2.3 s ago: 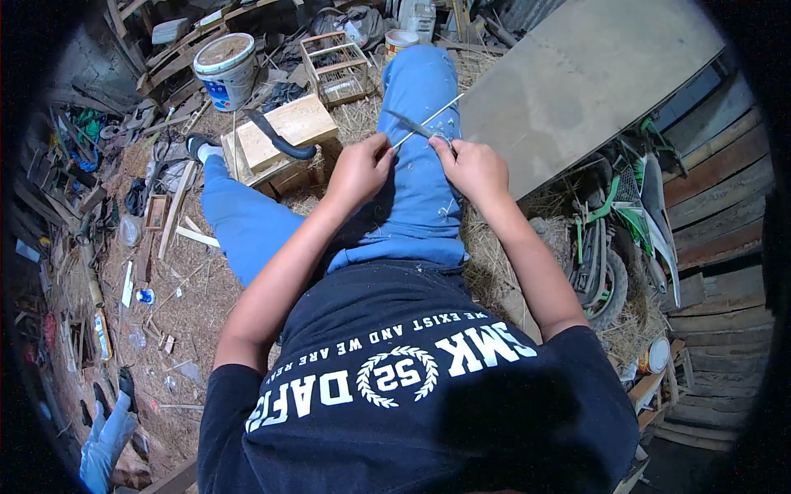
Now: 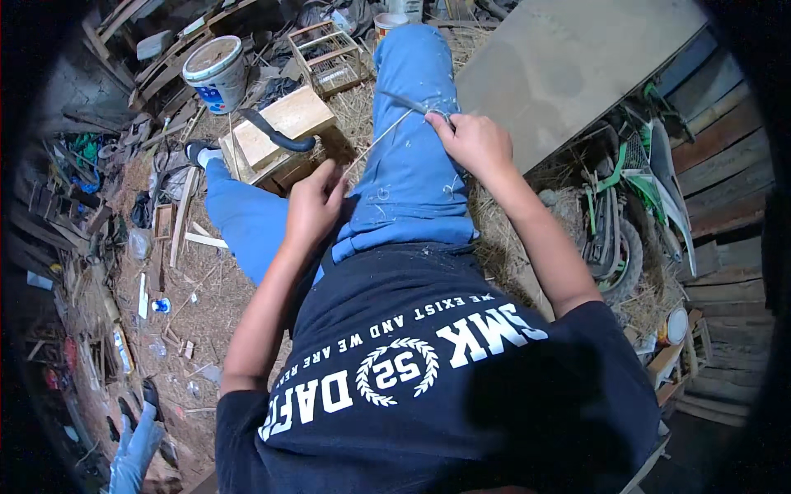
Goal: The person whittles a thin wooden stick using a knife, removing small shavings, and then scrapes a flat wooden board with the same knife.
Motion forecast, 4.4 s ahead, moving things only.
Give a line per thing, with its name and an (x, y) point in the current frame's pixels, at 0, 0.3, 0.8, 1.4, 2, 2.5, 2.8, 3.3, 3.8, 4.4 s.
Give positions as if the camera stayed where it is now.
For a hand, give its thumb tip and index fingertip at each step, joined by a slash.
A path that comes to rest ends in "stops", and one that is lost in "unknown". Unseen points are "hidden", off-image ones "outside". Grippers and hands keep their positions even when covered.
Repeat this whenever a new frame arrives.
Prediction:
thin wooden stick: (376, 143) (382, 133) (414, 105) (374, 150) (415, 97) (340, 166) (378, 118) (401, 104) (361, 138) (393, 122)
knife with black handle: (420, 109) (416, 110) (410, 112) (418, 109) (408, 109) (420, 109) (410, 109) (404, 110) (409, 104) (413, 110)
left hand: (347, 175)/(336, 176) (352, 169)/(341, 172) (393, 138)/(385, 145) (342, 186)/(333, 195) (392, 127)/(377, 128) (312, 200)/(305, 209) (350, 153)/(341, 161) (374, 139)/(363, 142) (338, 168)/(333, 178) (365, 161)/(361, 159)
right hand: (430, 119)/(457, 137) (426, 120)/(452, 140) (421, 121)/(449, 137) (425, 120)/(453, 137) (420, 120)/(447, 137) (426, 117)/(450, 136) (418, 118)/(441, 135) (415, 115)/(444, 132) (416, 114)/(440, 133) (422, 120)/(450, 136)

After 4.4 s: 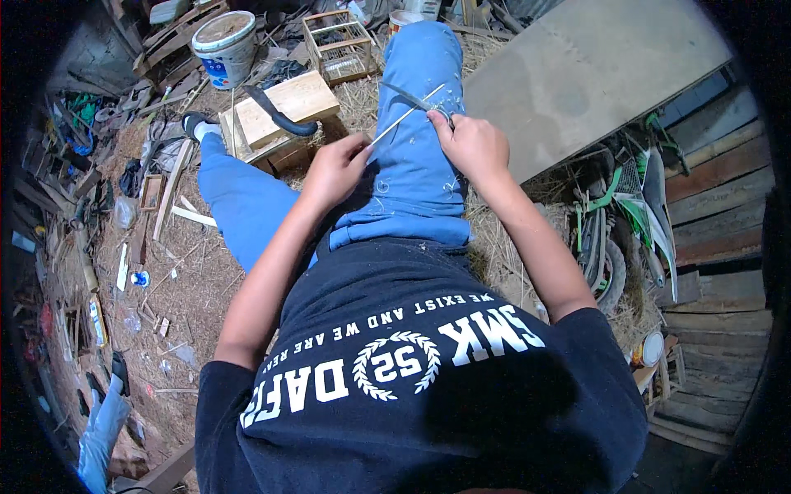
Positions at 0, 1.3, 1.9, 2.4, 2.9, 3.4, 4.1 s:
thin wooden stick: (403, 116) (375, 134) (387, 150) (454, 84) (428, 110) (460, 104) (435, 118)
knife with black handle: (424, 106) (434, 102) (449, 108) (443, 106) (441, 117) (435, 112) (443, 115)
left hand: (370, 150)/(366, 148) (342, 164)/(335, 162) (346, 174)/(342, 172) (417, 112)/(414, 106) (398, 142)/(393, 137) (424, 128)/(418, 122) (399, 143)/(393, 140)
right hand: (432, 118)/(457, 137) (447, 115)/(462, 139) (459, 121)/(476, 146) (453, 117)/(472, 142) (449, 127)/(471, 149) (446, 121)/(464, 142) (454, 123)/(469, 146)

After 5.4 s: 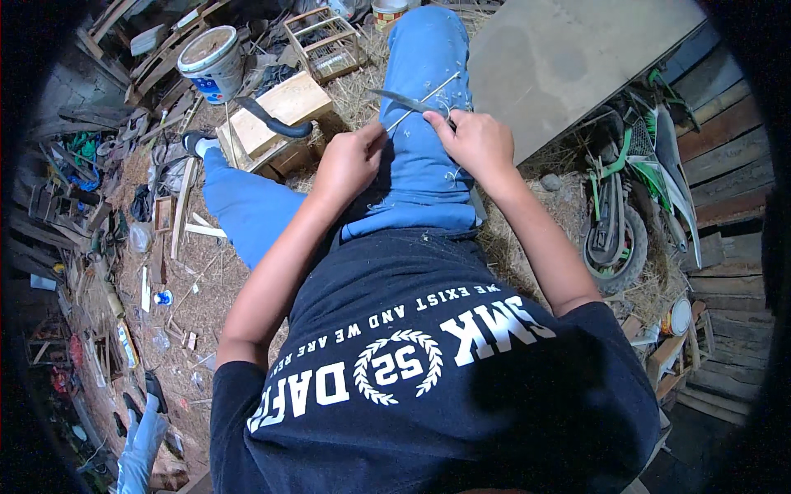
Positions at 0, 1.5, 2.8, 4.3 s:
thin wooden stick: (418, 105) (379, 107) (208, 147) (315, 77)
knife with black handle: (417, 106) (407, 96) (369, 75) (313, 141)
left hand: (383, 142)/(381, 134) (341, 164)/(342, 162) (195, 156)/(194, 146) (299, 148)/(318, 160)
right hand: (430, 118)/(459, 133) (414, 109)/(443, 130) (354, 123)/(353, 134) (334, 154)/(362, 128)

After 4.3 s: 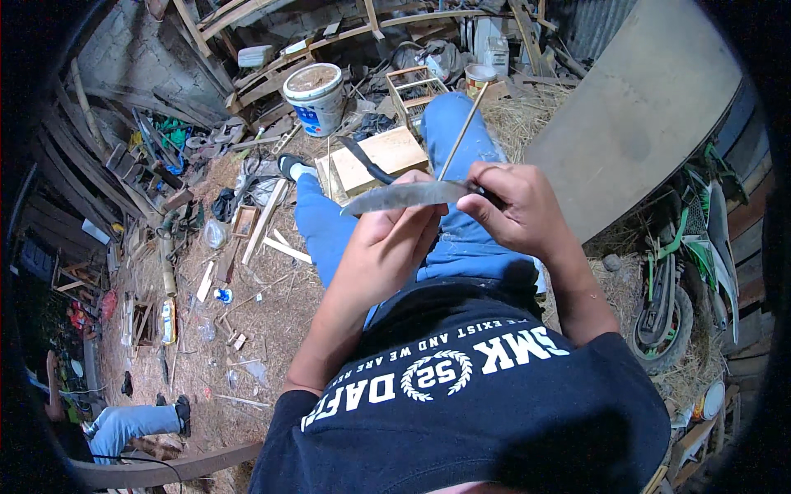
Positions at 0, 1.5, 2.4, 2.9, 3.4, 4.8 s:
thin wooden stick: (455, 146) (435, 162) (457, 162) (441, 170) (458, 169) (454, 183)
knife with black handle: (439, 193) (517, 134) (436, 206) (475, 154) (433, 212) hidden
left hand: (436, 196)/(446, 208) (417, 212)/(429, 224) (428, 221)/(440, 230) (419, 211)/(435, 220) (432, 225)/(441, 233) (433, 228)/(441, 237)
right hand: (457, 206)/(475, 192) (519, 154)/(529, 165) (452, 217)/(478, 199) (484, 175)/(506, 176) (447, 228)/(482, 206) (517, 142)/(529, 153)

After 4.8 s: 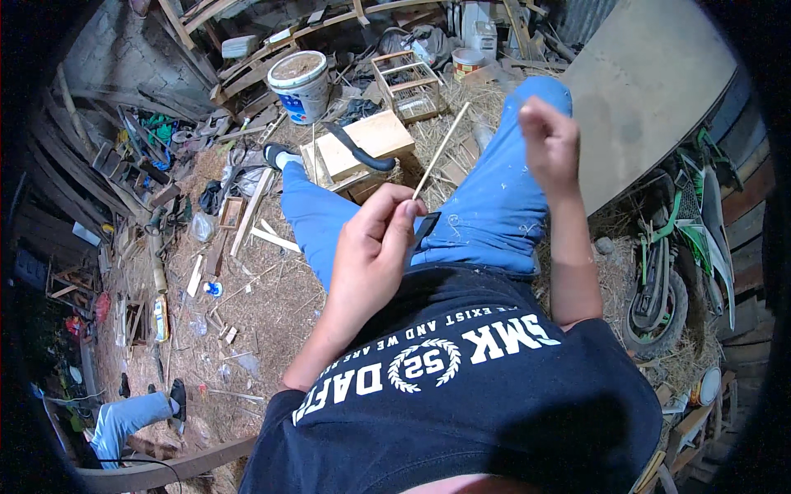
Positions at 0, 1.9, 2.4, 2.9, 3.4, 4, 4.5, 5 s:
thin wooden stick: (434, 161) (408, 144) (425, 131) (414, 147) (402, 137) (408, 150) (418, 150) (403, 158)
knife with black handle: hidden hidden (427, 163) (471, 123) (436, 153) (427, 166) (417, 172) hidden
left hand: (412, 208)/(422, 217) (399, 187)/(409, 198) (411, 183)/(422, 177) (407, 194)/(416, 208) (390, 195)/(402, 197) (394, 196)/(404, 212) (404, 196)/(417, 195) (396, 203)/(407, 206)
right hand: (499, 116)/(512, 129) (494, 98)/(500, 107) (437, 179)/(459, 165) (477, 137)/(482, 141) (438, 167)/(484, 164) (442, 153)/(476, 159) (425, 182)/(457, 177) (483, 116)/(486, 125)

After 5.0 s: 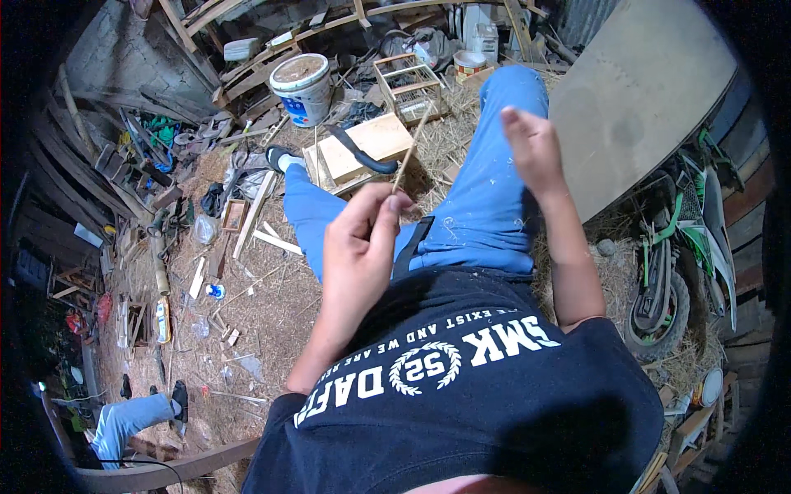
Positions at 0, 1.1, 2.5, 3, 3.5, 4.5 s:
thin wooden stick: (405, 162) (436, 163) (429, 169) (417, 163) (354, 218) (282, 149)
knife with black handle: hidden (427, 187) (433, 164) (447, 137) (460, 111) (425, 85)
left hand: (399, 207)/(410, 210) (417, 215)/(420, 214) (416, 209)/(424, 225) (405, 197)/(419, 212) (330, 151)/(347, 147) (229, 170)/(236, 155)
right hand: (486, 119)/(489, 128) (430, 196)/(461, 178) (437, 181)/(471, 173) (479, 122)/(484, 156) (476, 123)/(464, 159) (405, 112)/(414, 123)

